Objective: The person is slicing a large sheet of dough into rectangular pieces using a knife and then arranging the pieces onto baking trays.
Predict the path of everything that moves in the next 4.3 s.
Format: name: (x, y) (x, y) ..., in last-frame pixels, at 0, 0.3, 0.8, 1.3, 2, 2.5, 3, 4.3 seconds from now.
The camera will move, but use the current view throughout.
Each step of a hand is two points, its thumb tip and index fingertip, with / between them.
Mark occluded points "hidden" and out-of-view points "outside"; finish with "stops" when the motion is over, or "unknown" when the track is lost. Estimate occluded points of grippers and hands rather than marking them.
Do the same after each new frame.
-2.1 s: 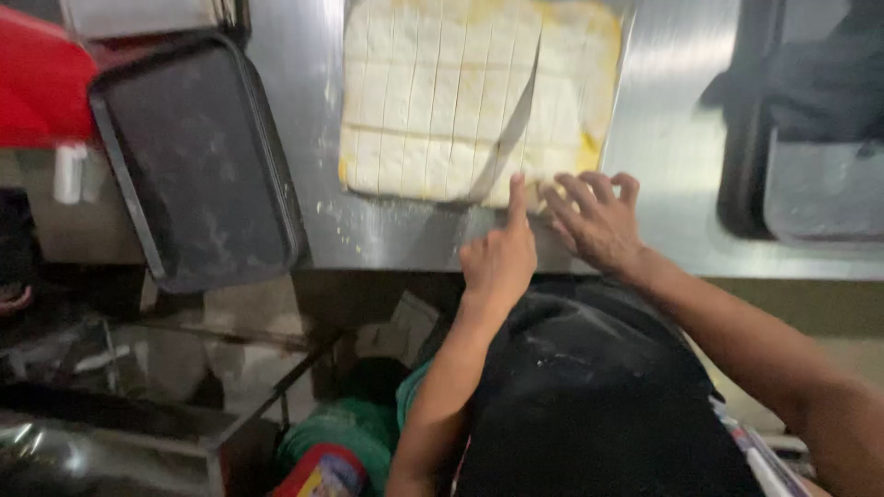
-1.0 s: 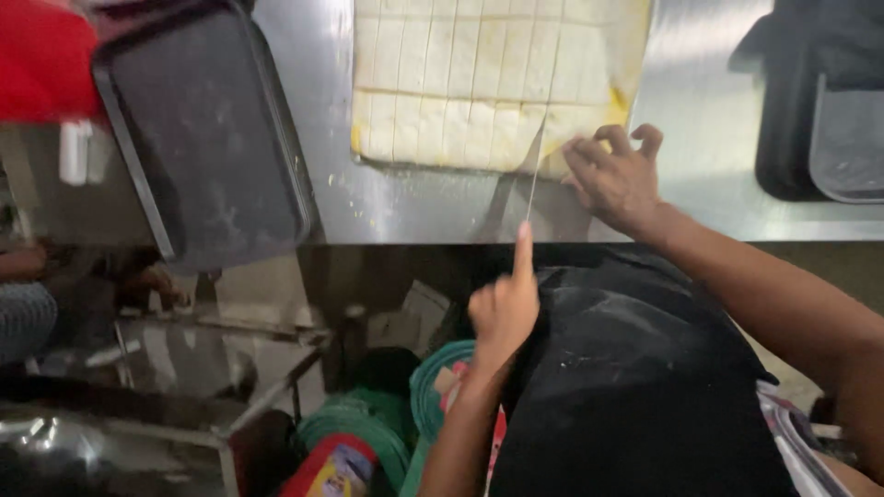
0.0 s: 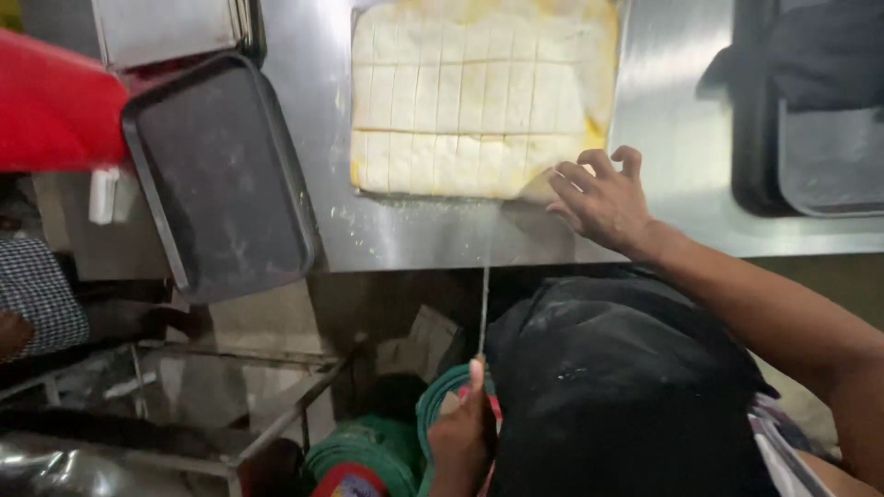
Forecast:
long knife with wooden handle: (485, 306) (550, 164) (576, 108) (579, 114) (578, 110) (573, 115) (555, 102) (541, 223)
left hand: (470, 404)/(471, 365) (554, 247)/(541, 199) (579, 194)/(568, 140) (577, 210)/(568, 155) (579, 210)/(566, 149) (571, 206)/(564, 148) (560, 192)/(545, 135) (539, 287)/(534, 247)
right hand: (555, 209)/(554, 180) (613, 73)/(620, 48) (592, 31)/(596, 4) (596, 22)/(596, 2) (597, 22)/(597, 8) (611, 21)/(604, 8) (593, 204)/(581, 171) (582, 204)/(579, 172)

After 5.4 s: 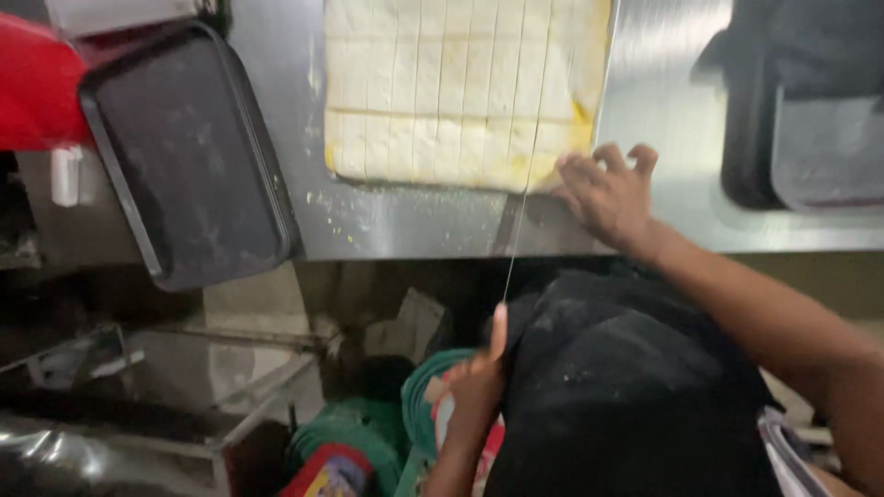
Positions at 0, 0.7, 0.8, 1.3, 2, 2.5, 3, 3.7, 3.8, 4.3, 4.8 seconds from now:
long knife with wooden handle: (508, 279) (582, 87) (585, 83) (593, 82) (596, 77) (598, 94) (596, 102) (591, 102) (587, 108) (576, 140) (575, 177)
left hand: (486, 358)/(499, 315) (588, 180)/(579, 121) (589, 173)/(576, 114) (590, 174)/(582, 116) (591, 173)/(582, 111) (589, 202)/(582, 136) (588, 201)/(581, 140) (584, 205)/(575, 141) (584, 211)/(572, 147) (573, 241)/(565, 180) (569, 274)/(562, 221)
right hand: (561, 193)/(560, 166) outside outside (605, 1)/outside (603, 8)/outside (609, 2)/outside (611, 4)/outside (625, 115)/(635, 89) (605, 185)/(602, 166) (593, 189)/(587, 169) (594, 192)/(588, 169)

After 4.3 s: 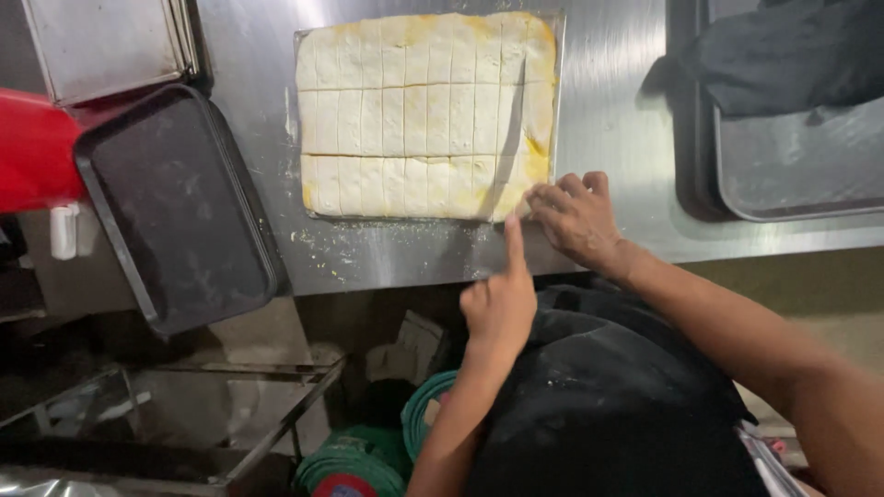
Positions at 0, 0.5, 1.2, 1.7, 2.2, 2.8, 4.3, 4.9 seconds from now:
long knife with wooden handle: (517, 177) (520, 209) (521, 263) (519, 285) (508, 316) (508, 320) (661, 127) (675, 74)
baking pan with sheet of sliced dough: (427, 119) (427, 119) (427, 119) (427, 119) (427, 119) (427, 119) (427, 119) (418, 96)
left hand: (524, 268)/(510, 214) (524, 298)/(511, 252) (516, 336)/(514, 292) (517, 356)/(515, 321) (496, 390)/(499, 348) (494, 416)/(489, 369) (292, 339)/(285, 337) (293, 170)/(293, 171)
right hand: (541, 218)/(533, 200) (543, 220)/(534, 200) (542, 219)/(535, 201) (544, 219)/(531, 203) (542, 223)/(531, 205) (555, 222)/(549, 208) (655, 199)/(683, 206) (587, 155)/(597, 156)

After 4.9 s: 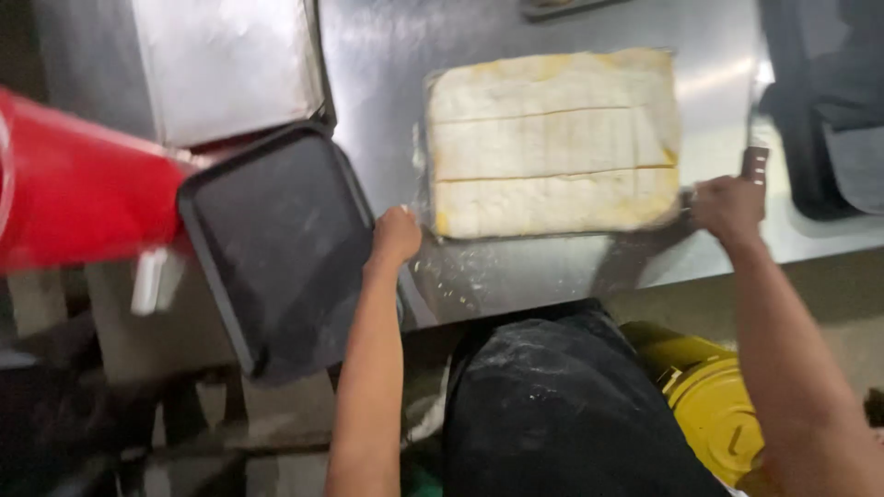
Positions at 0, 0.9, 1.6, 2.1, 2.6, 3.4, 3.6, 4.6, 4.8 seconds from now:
baking pan with sheet of sliced dough: (552, 144) (616, 148) (569, 139) (569, 139) (569, 139) (569, 139) (569, 139) (585, 159) (595, 142)
black plastic tray: (286, 251) (286, 251) (286, 251) (301, 266) (310, 267) (254, 245) stops
left hand: (412, 217)/(408, 219) (466, 115)/(464, 104) (257, 360)/(257, 367) (253, 339)/(252, 336) (253, 326)/(255, 340) (279, 336)/(273, 329) (266, 372)/(261, 374) (466, 207)/(479, 218) (479, 169)/(496, 201)
right hand: (697, 190)/(703, 192) (651, 292)/(642, 290) (398, 275)/(396, 255) (395, 286)/(407, 263) (405, 296)/(416, 273) (450, 307)/(426, 265) (414, 273)/(382, 235) (718, 95)/(723, 124) (698, 86)/(712, 124)

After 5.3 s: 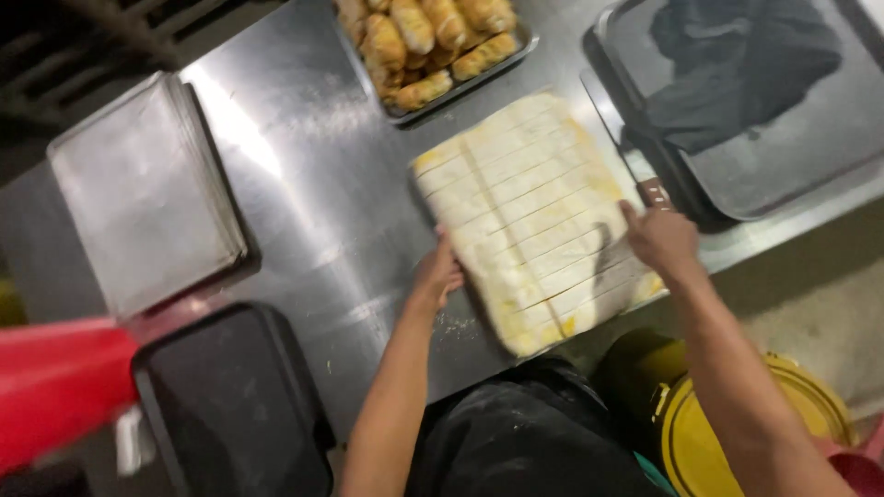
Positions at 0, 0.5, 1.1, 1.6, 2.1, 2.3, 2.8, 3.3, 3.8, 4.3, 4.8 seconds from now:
baking pan with sheet of sliced dough: (541, 225) (574, 210) stops
black plastic tray: (232, 421) (232, 421) (232, 421) (232, 421) (232, 421) (232, 421) (232, 421) (268, 456) (276, 440) (397, 342) (405, 319)
left hand: (439, 228)/(454, 252) (406, 285)/(402, 277) outside outside (326, 234)/(326, 266) (371, 265)/(315, 247) outside outside outside (339, 403)/(336, 406) (348, 391)/(347, 389)
right hand: (622, 204)/(649, 230) (519, 248)/(528, 211) (357, 234)/(329, 205) (375, 368)/(333, 354) (338, 276)/(329, 268) (398, 225)/(357, 230) (378, 392)/(372, 379) (336, 449)/(350, 423) (368, 426)/(380, 384) (472, 327)/(500, 305) (473, 317)/(495, 297)

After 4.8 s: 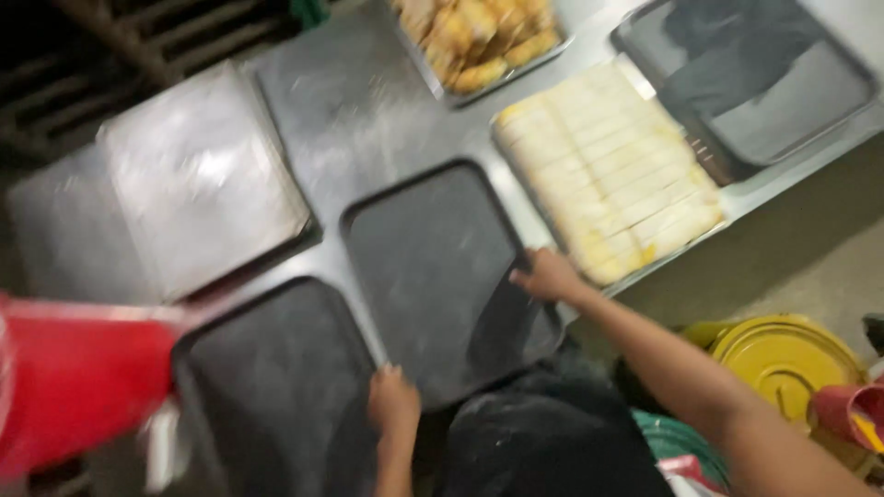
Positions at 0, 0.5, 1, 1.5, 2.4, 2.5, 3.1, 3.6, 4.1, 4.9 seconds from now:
black plastic tray: (450, 283) (435, 274) stops
rectangular dough piece: (522, 115) (522, 115) (501, 114) (501, 119) (460, 133) (458, 145) (464, 165) (477, 174) (561, 176) (570, 146)
rectangular dough piece: hidden (533, 98) (533, 98) (542, 98) (530, 98) (531, 97) (528, 100) (526, 95) (526, 48) (565, 96)
rectangular dough piece: hidden (546, 108) (546, 108) (546, 108) (546, 108) (546, 108) (541, 111) (532, 111) (523, 67) (543, 104)
left hand: (396, 370)/(392, 372) (406, 281)/(388, 281) (479, 128)/(471, 139) (492, 126)/(476, 136) (454, 154)/(451, 159) (451, 163)/(448, 169) (461, 182)/(456, 187) (484, 192)/(475, 195) (559, 194)/(545, 191) (542, 108)/(531, 117)
right hand: (512, 277)/(527, 260) (531, 193)/(531, 172) (546, 83)/(530, 81) (548, 103)/(531, 100) (532, 90)/(525, 95) (533, 94)/(523, 95) (542, 114)/(517, 118) (537, 111)/(513, 112) (525, 72)/(514, 68) (555, 95)/(551, 91)

